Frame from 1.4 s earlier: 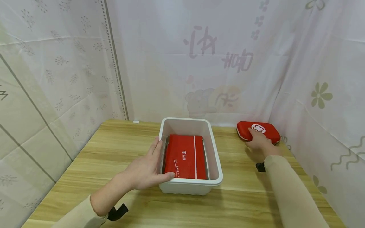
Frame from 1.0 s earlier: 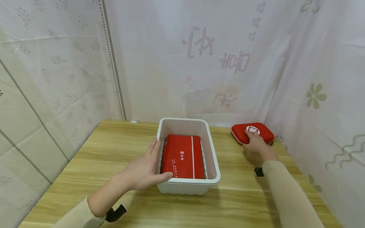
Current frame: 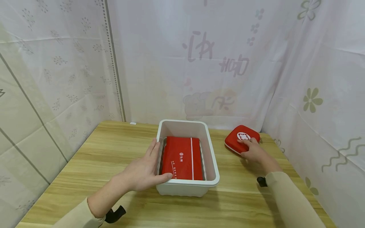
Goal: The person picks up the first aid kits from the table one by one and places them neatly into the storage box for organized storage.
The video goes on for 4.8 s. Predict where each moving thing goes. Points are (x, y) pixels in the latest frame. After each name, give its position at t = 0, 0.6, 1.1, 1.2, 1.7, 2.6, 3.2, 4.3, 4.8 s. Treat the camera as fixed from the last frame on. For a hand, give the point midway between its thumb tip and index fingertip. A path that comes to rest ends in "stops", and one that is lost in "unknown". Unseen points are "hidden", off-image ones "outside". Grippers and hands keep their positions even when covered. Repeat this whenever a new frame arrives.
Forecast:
red hard-shell first aid case with round white emblem: (242, 139) (238, 142) (235, 147) (235, 147) (235, 152) (235, 161) (235, 164) stops
right hand: (247, 148) (247, 154) (247, 159) (247, 160) (247, 167) (248, 177) (247, 178) (241, 148) (240, 149)

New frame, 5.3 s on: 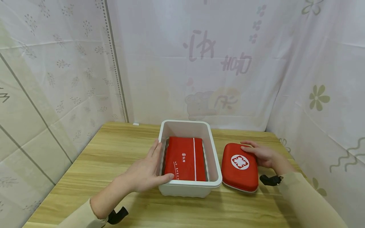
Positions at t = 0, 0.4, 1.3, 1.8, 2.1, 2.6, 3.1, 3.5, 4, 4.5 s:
red hard-shell first aid case with round white emblem: (240, 166) (240, 166) (245, 168) (249, 164) (252, 162) (253, 155) (246, 148) (239, 142) (227, 141) (213, 139)
right hand: (248, 146) (248, 144) (252, 144) (257, 140) (260, 137) (262, 131) (255, 124) (249, 119) (237, 117) (222, 115)

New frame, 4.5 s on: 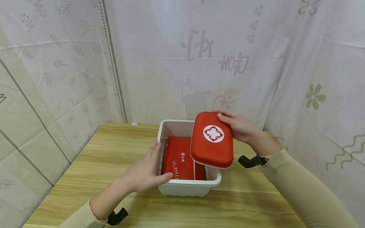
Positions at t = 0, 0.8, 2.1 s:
red hard-shell first aid case with round white emblem: (212, 139) (195, 136) (180, 149)
right hand: (221, 114) (204, 111) (185, 123)

